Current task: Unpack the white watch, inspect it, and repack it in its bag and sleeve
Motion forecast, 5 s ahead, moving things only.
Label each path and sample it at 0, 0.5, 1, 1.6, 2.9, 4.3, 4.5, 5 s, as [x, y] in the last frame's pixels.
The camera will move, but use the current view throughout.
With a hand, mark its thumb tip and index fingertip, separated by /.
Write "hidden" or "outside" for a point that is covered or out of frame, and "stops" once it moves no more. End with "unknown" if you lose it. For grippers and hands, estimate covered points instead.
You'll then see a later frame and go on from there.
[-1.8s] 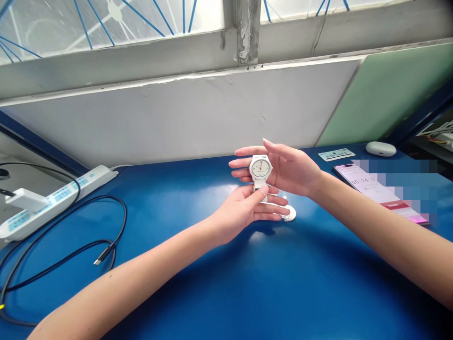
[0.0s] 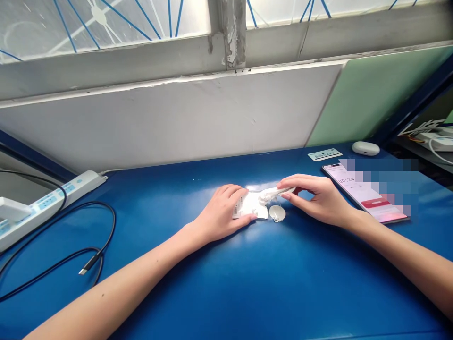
white wristwatch: [275, 193] [286, 196] [278, 199] [271, 195] hidden hidden hidden hidden
right hand: [284, 196]/[278, 192] [293, 201]/[289, 195] [281, 205]/[273, 200] [286, 200]/[274, 199] [271, 212]/[262, 193] [273, 215]/[258, 202] stops

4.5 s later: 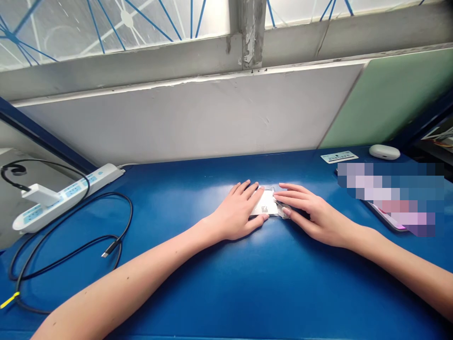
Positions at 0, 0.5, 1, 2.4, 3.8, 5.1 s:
clear plastic bag with white card and round tag: [266, 203] [266, 202] [265, 202] [268, 204] [276, 211] [276, 209]
left hand: [267, 218]/[266, 190] [267, 216]/[265, 190] [267, 215]/[264, 190] [268, 215]/[269, 190] [271, 236]/[268, 194] [274, 236]/[262, 188]
right hand: [285, 211]/[270, 200] [283, 212]/[268, 201] [284, 214]/[269, 199] [284, 195]/[271, 193] [281, 192]/[272, 189] [296, 233]/[281, 186]

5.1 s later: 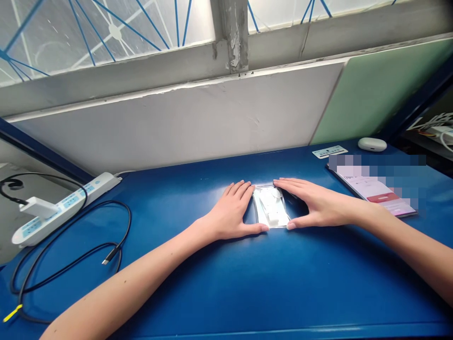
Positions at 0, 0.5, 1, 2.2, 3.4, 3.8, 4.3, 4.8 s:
white wristwatch: [271, 204] [267, 200] [267, 200] [264, 197] [267, 198] [268, 199] stops
clear plastic bag with white card and round tag: [271, 207] [267, 203] [267, 203] [262, 199] [265, 200] stops
left hand: [270, 233]/[257, 188] [263, 227]/[255, 185] [263, 227]/[254, 184] [250, 211]/[254, 186] [259, 218]/[257, 189] [259, 219]/[255, 188] [259, 220]/[256, 188] [258, 216]/[256, 188]
right hand: [291, 229]/[275, 184] [285, 221]/[273, 180] [285, 221]/[273, 181] [284, 211]/[275, 184] [285, 213]/[271, 186] [285, 213]/[271, 183] [285, 217]/[273, 187] [283, 218]/[274, 189]

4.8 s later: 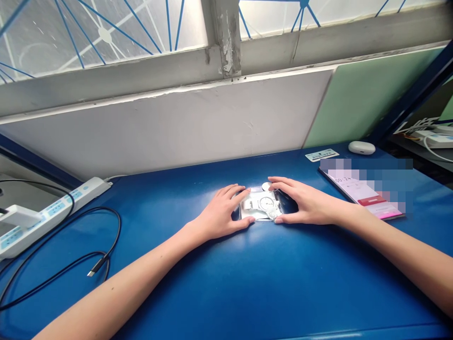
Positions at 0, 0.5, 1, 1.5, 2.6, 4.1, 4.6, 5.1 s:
left hand: [253, 221]/[250, 192] [253, 223]/[250, 192] [256, 226]/[249, 190] [255, 223]/[251, 193] [254, 224]/[249, 196] [257, 230]/[250, 196] [248, 209]/[249, 197] [251, 215]/[246, 180]
right hand: [277, 222]/[268, 192] [279, 222]/[269, 193] [280, 222]/[269, 192] [281, 222]/[266, 188] [282, 225]/[266, 190] [291, 224]/[275, 190] [285, 224]/[270, 193] [282, 191]/[278, 195]

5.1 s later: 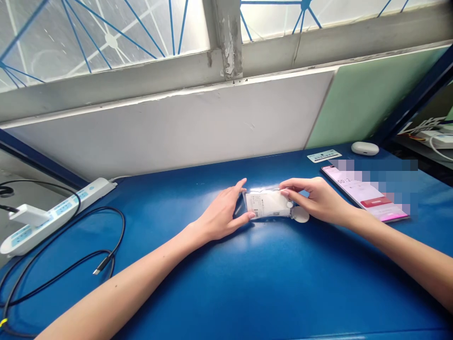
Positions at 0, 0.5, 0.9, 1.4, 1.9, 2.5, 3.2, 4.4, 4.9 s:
left hand: [253, 216]/[248, 181] [257, 229]/[253, 195] [256, 226]/[252, 194] [255, 225]/[256, 196] [256, 225]/[257, 199] [256, 224]/[253, 198] stops
right hand: [283, 192]/[280, 196] [279, 194]/[272, 194] [292, 218]/[275, 191] [287, 224]/[271, 192] [286, 224]/[272, 192] [285, 222]/[273, 192] [290, 220]/[275, 186] [289, 221]/[276, 188] [276, 218]/[267, 191]

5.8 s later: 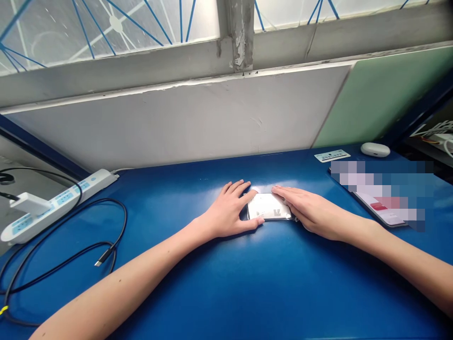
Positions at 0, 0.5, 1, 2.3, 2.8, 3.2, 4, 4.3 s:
right hand: [291, 206]/[272, 192] [287, 203]/[272, 199] [289, 204]/[272, 199] [291, 203]/[273, 200] [293, 204]/[273, 199] [292, 200]/[286, 204] [286, 204]/[275, 196] [286, 203]/[277, 197]

